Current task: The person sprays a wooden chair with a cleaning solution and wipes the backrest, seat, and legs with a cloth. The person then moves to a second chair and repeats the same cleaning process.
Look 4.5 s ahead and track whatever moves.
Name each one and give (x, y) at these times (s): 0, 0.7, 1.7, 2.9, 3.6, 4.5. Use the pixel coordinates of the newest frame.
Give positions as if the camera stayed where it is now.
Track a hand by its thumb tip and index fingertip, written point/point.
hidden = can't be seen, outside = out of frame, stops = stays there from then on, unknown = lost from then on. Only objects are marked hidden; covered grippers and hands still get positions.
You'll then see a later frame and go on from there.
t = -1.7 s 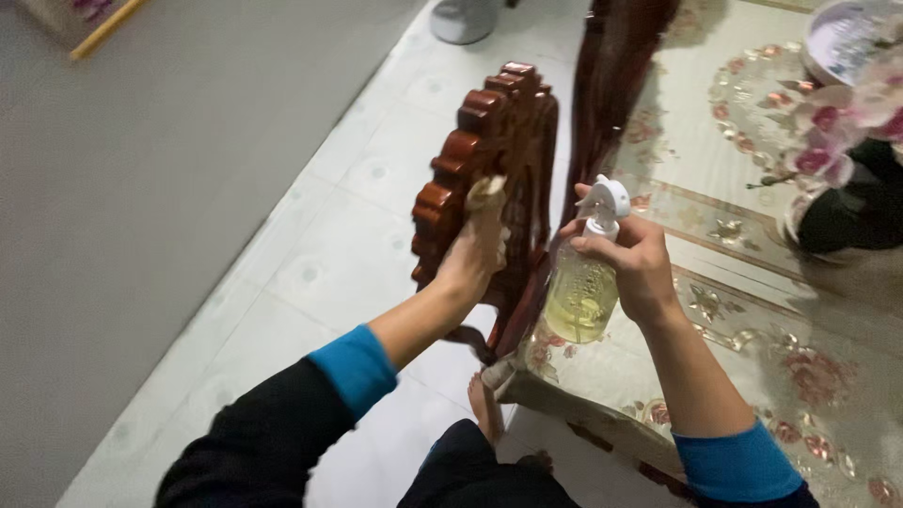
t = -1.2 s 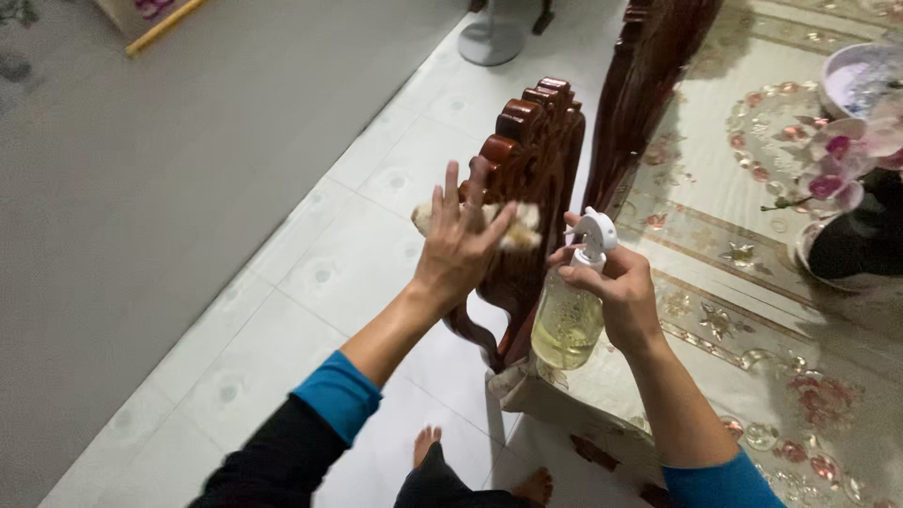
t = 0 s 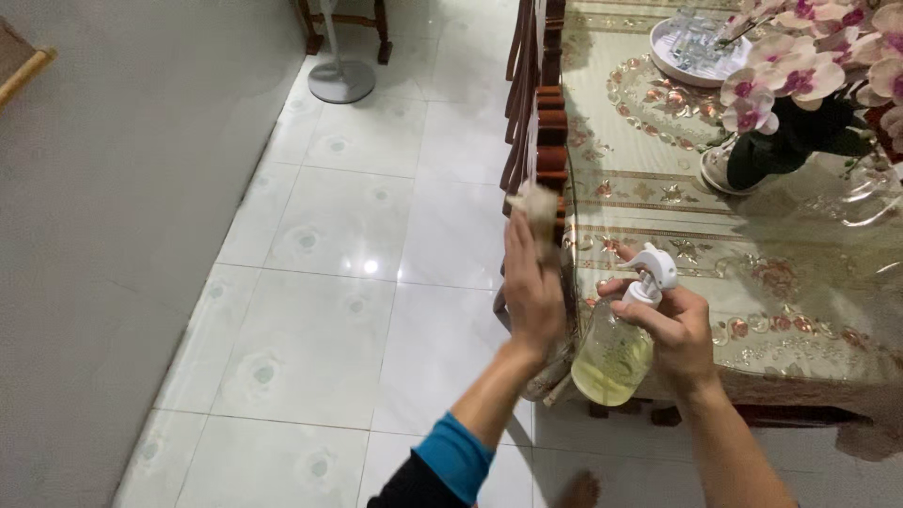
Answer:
clear spray bottle with white trigger: (618, 343) (658, 299) (652, 358) (684, 338) (691, 334) (650, 308)
beige stained cleaning cloth: (535, 212) (575, 233) (523, 314) (541, 287) (541, 262) (554, 181)
left hand: (544, 254)/(513, 215) (590, 244)/(553, 200) (499, 311)/(518, 286) (544, 278)/(539, 274) (529, 260)/(535, 257) (555, 183)/(528, 169)
right hand: (621, 306)/(622, 255) (659, 266)/(653, 212) (622, 345)/(596, 326) (663, 320)/(629, 292) (671, 314)/(641, 276) (641, 276)/(624, 233)

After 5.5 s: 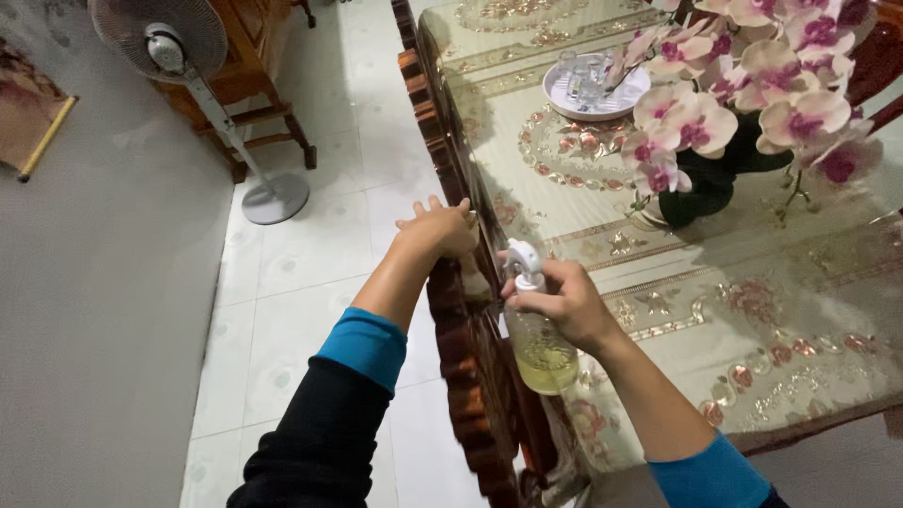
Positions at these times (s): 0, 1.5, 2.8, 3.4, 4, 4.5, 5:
clear spray bottle with white trigger: (539, 330) outside outside (367, 378) (376, 462) outside outside
beige stained cleaning cloth: (471, 217) (470, 385) (482, 374) (452, 258) (442, 299) (507, 490) (480, 362)
left hand: (475, 248)/(466, 197) (468, 400)/(485, 376) (460, 346)/(482, 343) (425, 274)/(441, 270) (441, 330)/(445, 294) outside/(504, 491) (483, 407)/(476, 367)
right hand: (515, 299)/(501, 283) (490, 418)/(510, 415) (356, 488)/(380, 467) (392, 339)/(412, 341) (404, 437)/(424, 435) outside outside

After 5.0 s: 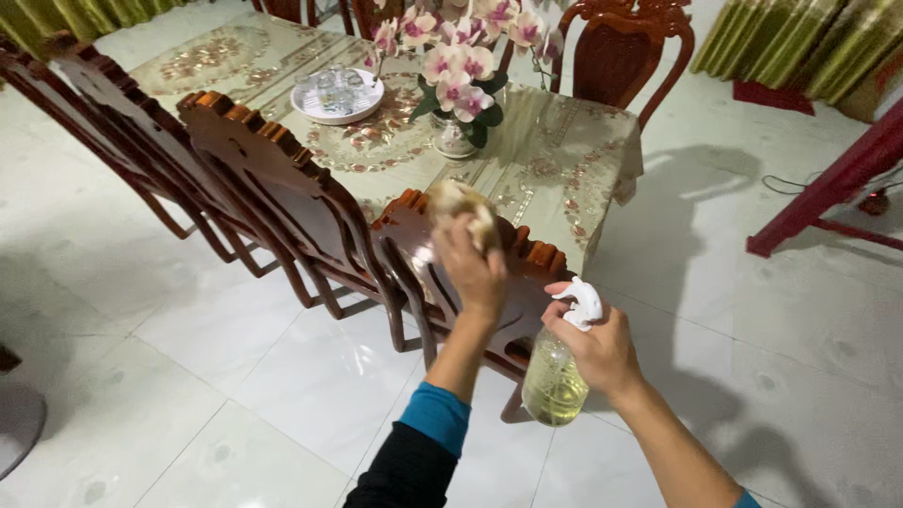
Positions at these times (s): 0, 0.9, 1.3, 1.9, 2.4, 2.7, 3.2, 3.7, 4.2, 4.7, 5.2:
clear spray bottle with white trigger: (560, 364) (534, 366) (547, 363) (635, 352) (583, 349) (511, 329) (435, 296) (439, 306) (520, 352) (654, 421) (683, 425)
beige stained cleaning cloth: (464, 212) (475, 246) (467, 252) (520, 286) (474, 279) (406, 238) (384, 214) (407, 265) (419, 223) (548, 303) (544, 299)
left hand: (484, 237)/(466, 215) (465, 274)/(463, 245) (459, 244)/(441, 237) (535, 290)/(518, 282) (491, 287)/(464, 276) (418, 242)/(397, 238) (370, 212)/(376, 209) (387, 261)/(400, 259) (450, 239)/(422, 223) (589, 327)/(548, 305) (584, 319)/(544, 298)
right hand: (552, 318)/(549, 297) (532, 313)/(535, 300) (546, 316)/(548, 308) (614, 310)/(604, 290) (550, 318)/(537, 301) (480, 300)/(473, 286) (412, 264)/(414, 249) (426, 270)/(432, 262) (510, 308)/(514, 296) (628, 368)/(632, 356) (670, 375)/(670, 363)

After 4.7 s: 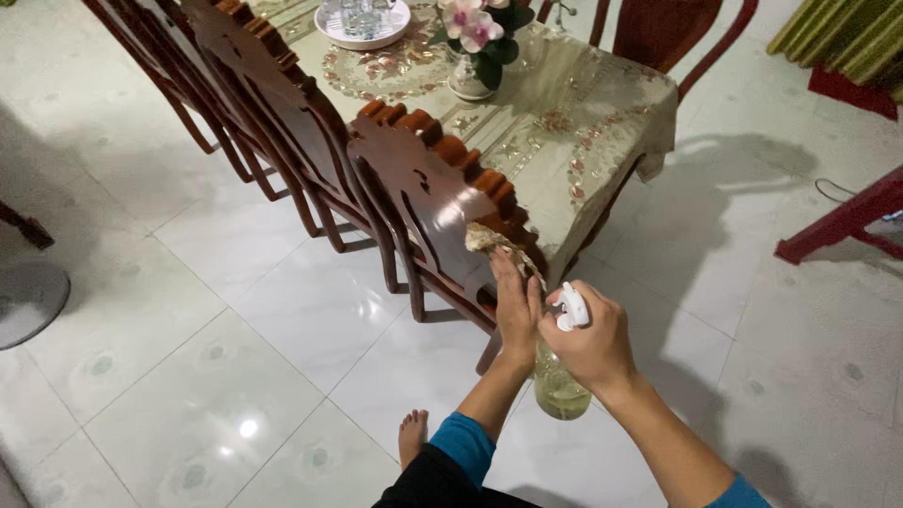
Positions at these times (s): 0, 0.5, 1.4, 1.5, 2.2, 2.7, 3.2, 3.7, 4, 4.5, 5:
clear spray bottle with white trigger: (560, 368) (593, 379) (602, 384) (602, 385) (601, 381) (610, 355) (553, 311) (472, 262) (436, 235) (428, 226) (437, 260)
beige stained cleaning cloth: (497, 246) (489, 239) (529, 240) (534, 258) (528, 246) (507, 213) (479, 170) (443, 123) (412, 117) (446, 120) (436, 121)
left hand: (533, 276)/(497, 247) (526, 265)/(491, 239) (548, 289)/(544, 257) (557, 303)/(549, 280) (554, 288)/(555, 270) (551, 287)/(549, 272) (472, 202)/(493, 153) (420, 155)/(430, 137) (412, 160)/(399, 115) (449, 111)/(450, 116) (429, 159)/(440, 123)
right hand: (548, 314)/(555, 303) (592, 330)/(597, 318) (604, 334)/(608, 326) (606, 338)/(609, 329) (608, 332)/(614, 326) (617, 307)/(622, 298) (555, 257)/(553, 247) (459, 199)/(460, 193) (416, 173)/(424, 166) (425, 169)/(433, 160) (447, 202)/(453, 192)

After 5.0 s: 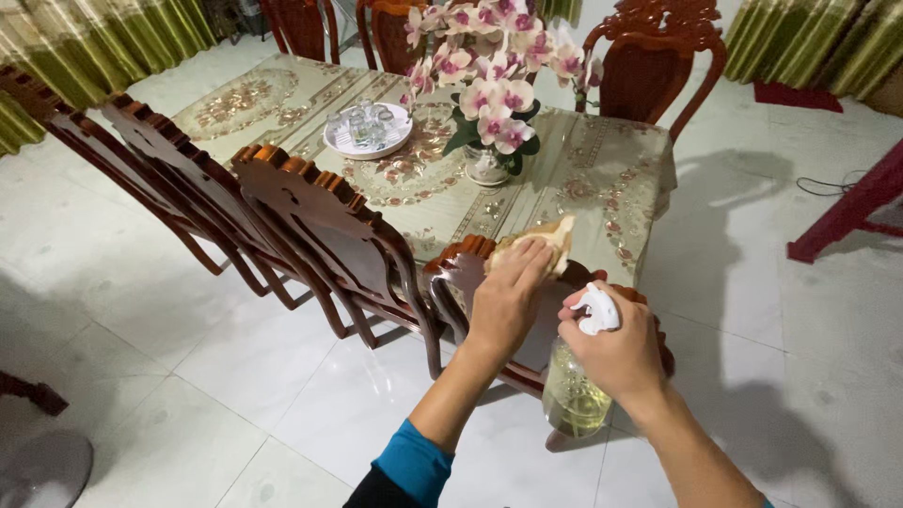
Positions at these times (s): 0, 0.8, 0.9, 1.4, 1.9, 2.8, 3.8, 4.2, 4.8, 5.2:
clear spray bottle with white trigger: (576, 381) (530, 394) (511, 387) (460, 374) (495, 401) (471, 385) (462, 356) (521, 379) (700, 427) (704, 494)
beige stained cleaning cloth: (540, 246) (545, 234) (510, 237) (441, 275) (535, 262) (463, 288) (497, 258) (513, 257) (526, 263) (482, 319)
carved wooden chair: (533, 332) (533, 332) (533, 332) (533, 332) (533, 332) (533, 332) (533, 332) (533, 332) (569, 342) (550, 387)
left hand: (538, 280)/(549, 249) (537, 247)/(533, 230) (494, 248)/(493, 232) (429, 248)/(442, 250) (512, 307)/(542, 289) (454, 275)/(464, 275) (479, 255)/(499, 253) (491, 245)/(506, 242) (547, 305)/(526, 256) (498, 362)/(492, 296)
right hand: (568, 320)/(570, 308) (528, 326)/(535, 319) (508, 329)/(517, 322) (471, 326)/(481, 322) (516, 354)/(530, 348) (490, 341)/(500, 334) (478, 317)/(487, 308) (537, 341)/(549, 319) (677, 356)/(741, 323) (641, 439)/(680, 354)

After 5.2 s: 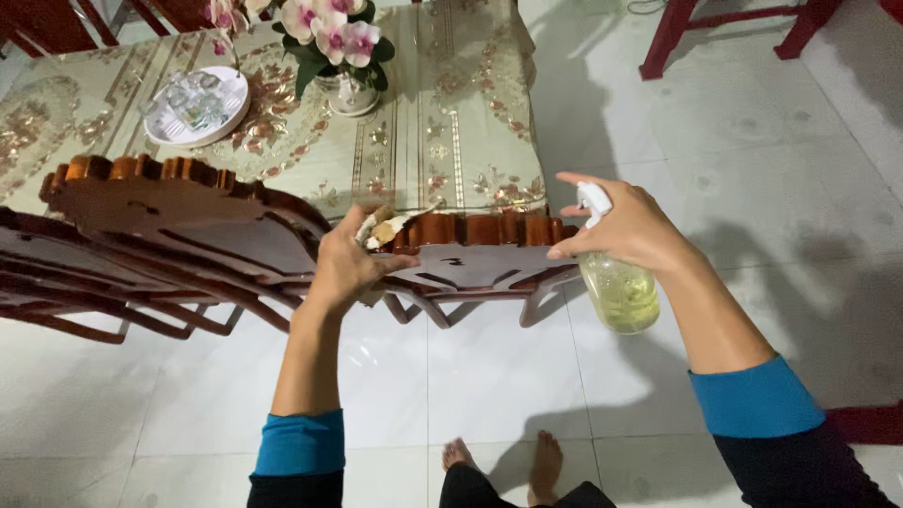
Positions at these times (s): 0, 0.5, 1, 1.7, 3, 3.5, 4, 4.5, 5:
clear spray bottle with white trigger: (617, 277) (612, 375) (600, 500) outside outside outside outside outside outside
beige stained cleaning cloth: (385, 231) (387, 307) (391, 425) outside outside outside outside outside outside
carved wooden chair: (477, 264) (479, 314) (476, 409) outside outside outside outside outside outside
left hand: (418, 262)/(385, 206) (406, 344)/(374, 284) (405, 463)/(373, 417) outside outside outside outside outside outside
right hand: (557, 261)/(563, 178) (556, 338)/(569, 299) (556, 459)/(568, 412) outside outside outside outside outside outside

